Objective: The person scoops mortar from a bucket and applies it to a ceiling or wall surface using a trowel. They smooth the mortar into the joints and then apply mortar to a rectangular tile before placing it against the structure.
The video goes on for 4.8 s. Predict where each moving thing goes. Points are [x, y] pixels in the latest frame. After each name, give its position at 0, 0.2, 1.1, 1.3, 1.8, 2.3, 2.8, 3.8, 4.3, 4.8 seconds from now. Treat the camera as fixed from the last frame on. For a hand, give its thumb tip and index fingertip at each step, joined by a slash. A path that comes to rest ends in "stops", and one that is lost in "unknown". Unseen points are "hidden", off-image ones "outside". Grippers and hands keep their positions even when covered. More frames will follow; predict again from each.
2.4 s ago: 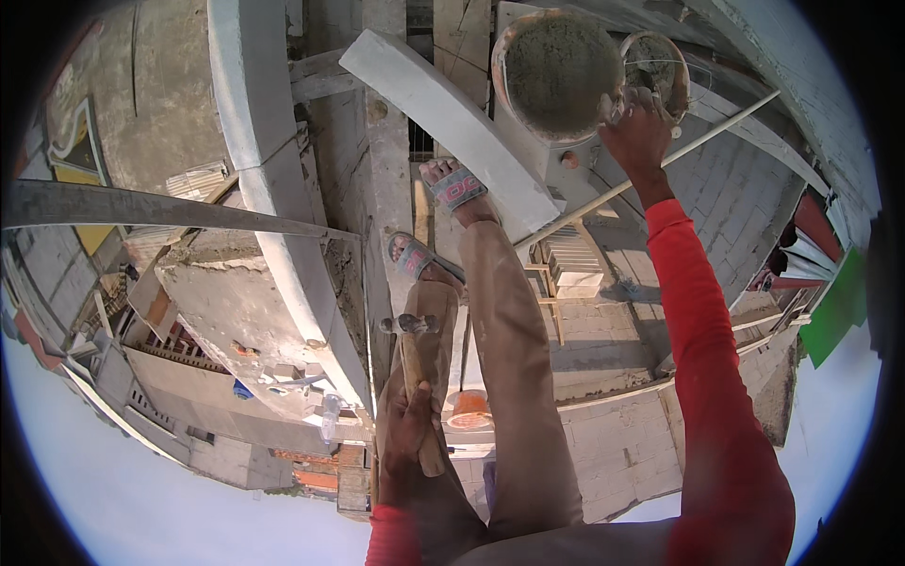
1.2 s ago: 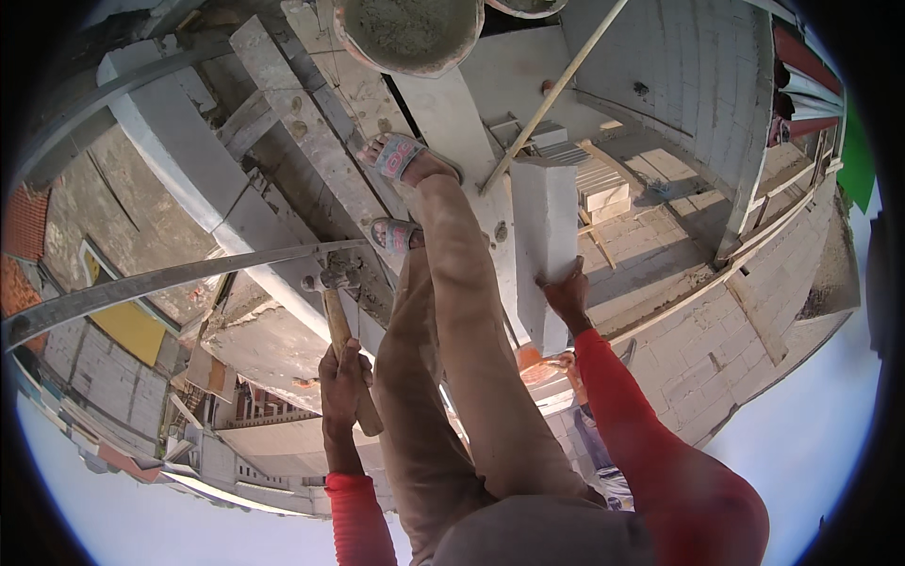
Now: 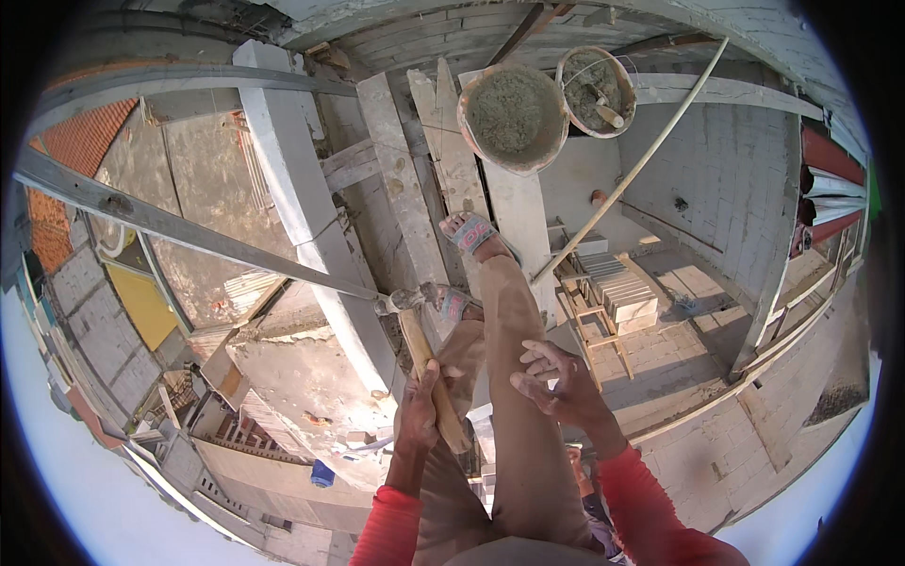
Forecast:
wooden-handled hammer: [423, 361] [417, 328] [432, 54] [367, 36] [334, 40] [320, 53] [305, 40] [309, 38] [309, 31] [310, 26]
left hand: [432, 361]/[446, 366] [447, 351]/[473, 340] [388, 265]/[389, 266] [395, 202]/[395, 207] [317, 159]/[317, 168] [298, 148]/[296, 153] [309, 131]/[303, 134] [324, 138]/[316, 134] [324, 147]/[316, 144] [326, 147]/[317, 139]
right hand: [526, 389]/[531, 357] [484, 413]/[491, 345] [433, 85]/[444, 104] [369, 38]/[372, 67] [329, 40]/[330, 59] [314, 57]/[320, 72] [311, 55]/[326, 53] [344, 41]/[341, 29] [342, 40]/[341, 26] [339, 33]/[342, 22]

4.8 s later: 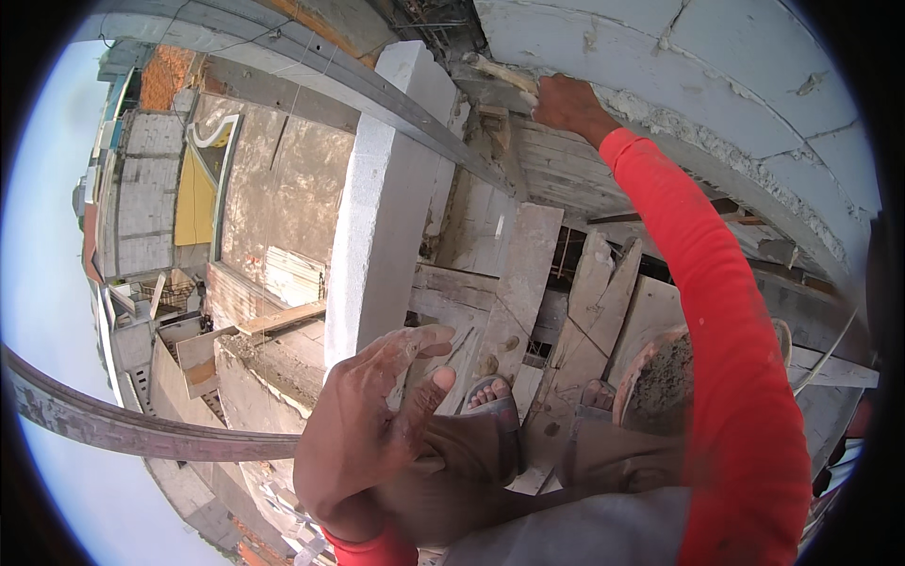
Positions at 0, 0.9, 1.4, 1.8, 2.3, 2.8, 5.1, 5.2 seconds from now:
wooden-handled hammer: [512, 79] [542, 328] [557, 305] stops
thin tie wire: hidden hidden outside outside [447, 23] [450, 22] [440, 29] [440, 30]
left hand: [446, 377]/[438, 338] [402, 348]/[400, 320] [414, 231]/[413, 222] outside [494, 79]/[494, 79] [429, 1]/[426, 2] outside outside
right hand: [539, 115]/[549, 100] [571, 315]/[576, 293] [484, 55]/[482, 54] [451, 57]/[453, 54] [478, 30]/[485, 37] [476, 27]/[476, 30] [469, 20]/[467, 17] [468, 18]/[465, 15]

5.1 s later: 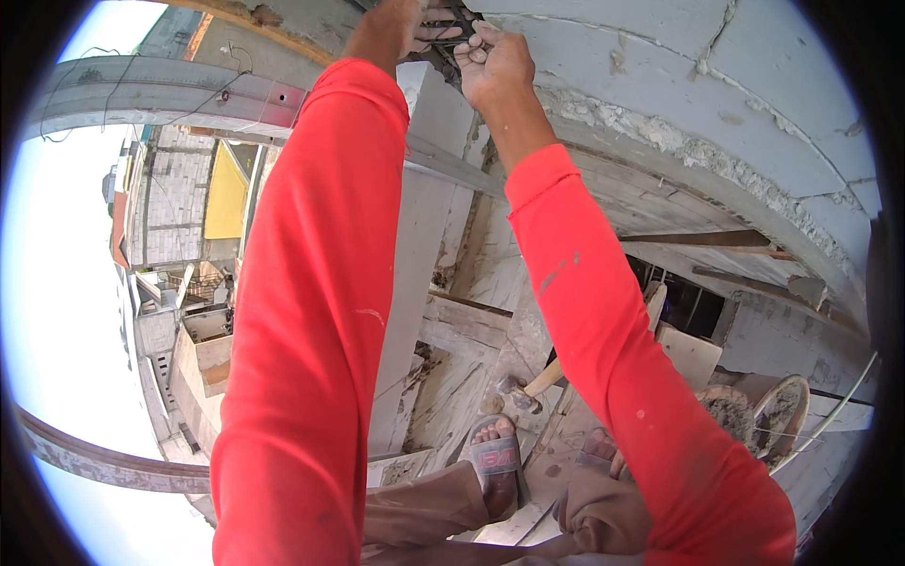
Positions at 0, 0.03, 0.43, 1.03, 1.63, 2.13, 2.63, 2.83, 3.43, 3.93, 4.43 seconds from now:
left hand: outside outside outside outside outside outside outside outside outside [442, 10]/[433, 5] [446, 21]/[424, 14]
right hand: [482, 32]/[480, 28] [480, 30]/[478, 26] [481, 25]/[474, 21] [469, 21]/[467, 23] [461, 41]/[479, 25] [442, 61]/[472, 16] [424, 70]/[462, 12] [434, 59]/outside [458, 62]/[464, 14] [463, 62]/[462, 13] [479, 65]/[464, 21]

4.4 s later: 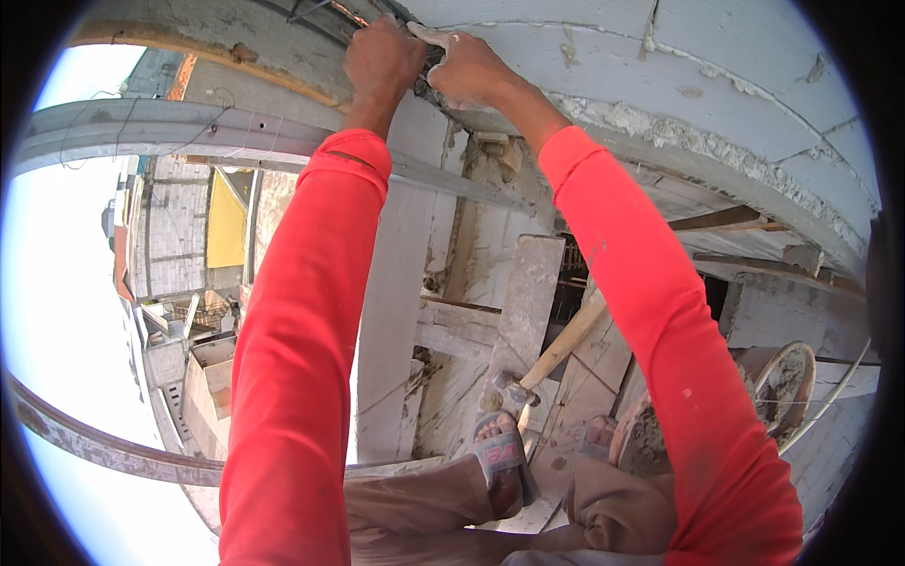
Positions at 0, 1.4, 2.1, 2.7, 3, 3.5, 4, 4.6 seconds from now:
thin tie wire: [423, 50] [421, 60] [448, 50] [433, 73] [427, 48] [426, 47] [419, 56] [434, 60]
left hand: [409, 44]/[389, 39] [461, 93]/[458, 83] [418, 52]/[404, 53] [419, 45]/[401, 53] [416, 41]/[403, 49] [410, 35]/[395, 44] [396, 35]/[379, 43] [421, 73]/[396, 74]
right hand: [440, 82]/[425, 41] [440, 35]/[447, 27] [476, 61]/[485, 56] [433, 96]/[439, 77] [434, 65]/[440, 39] [425, 63]/[437, 50] [431, 73]/[434, 61] [445, 65]/[460, 60]

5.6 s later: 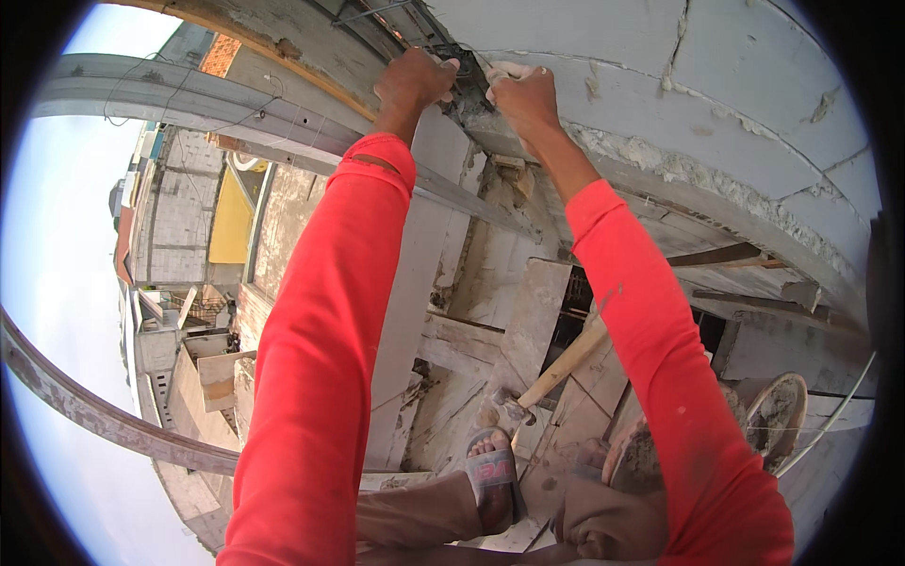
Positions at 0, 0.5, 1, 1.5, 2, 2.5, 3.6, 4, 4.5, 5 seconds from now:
thin tie wire: [474, 68] [470, 68] [461, 64] [443, 77] [459, 74] [447, 76] [424, 90] [458, 124] [457, 128] [446, 139]
left hand: [456, 73]/[435, 82] [450, 65]/[431, 64] [445, 68]/[425, 70] [455, 107]/[429, 105] [447, 107]/[429, 100] [427, 78]/[432, 90] [454, 94]/[448, 97] [516, 119]/[503, 107] [315, 157]/[330, 143] [324, 111]/[355, 106]
right hand: [494, 81]/[493, 81] [479, 76]/[479, 77] [468, 68]/[467, 77] [466, 75]/[477, 82] [477, 62]/[479, 67] [461, 68]/[479, 70] [421, 75]/[422, 75] [554, 70]/[539, 82] [538, 85]/[520, 100] [501, 72]/[496, 92]

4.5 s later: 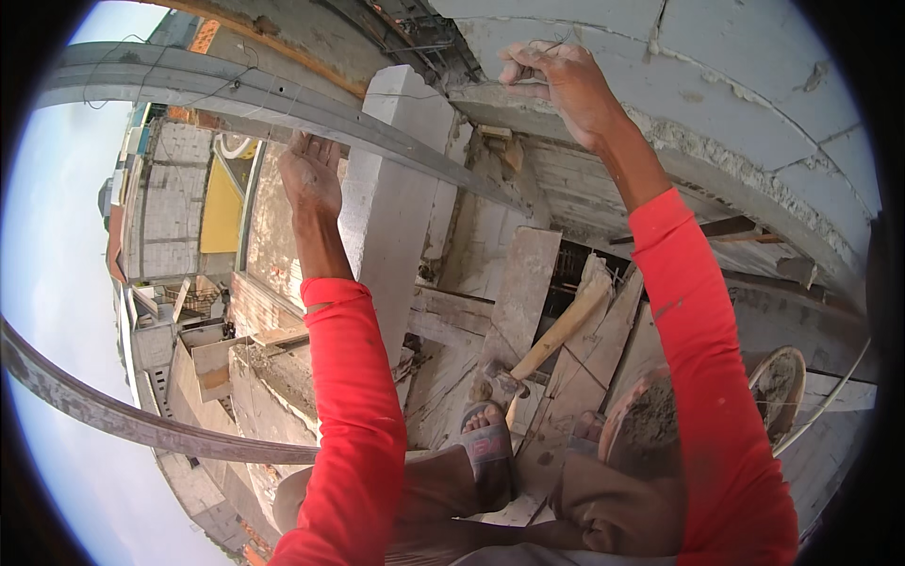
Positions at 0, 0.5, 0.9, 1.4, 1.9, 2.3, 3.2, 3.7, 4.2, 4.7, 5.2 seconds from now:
thin tie wire: [438, 93] [427, 104] [422, 104] [428, 102] [439, 87] [455, 85] [432, 87] [432, 86] [431, 85] [451, 87] [438, 88]
left hand: [296, 132]/[312, 118] [305, 86]/[338, 82] [298, 66]/[334, 74] [307, 73]/[334, 79] [350, 101]/[353, 86] [392, 95]/[380, 87] [407, 102]/[382, 94] [370, 111]/[362, 109] [465, 86]/[473, 80] [468, 84]/[482, 86] [466, 89]/[482, 90]
right hand: [520, 48]/[503, 64] [481, 35]/[477, 57] [484, 23]/[470, 51] [511, 37]/[496, 59] [543, 54]/[537, 71] [555, 56]/[551, 69] [567, 59]/[561, 72] [571, 65]/[564, 77] [576, 73]/[570, 86] [534, 103]/[545, 101] [559, 136]/[545, 115]

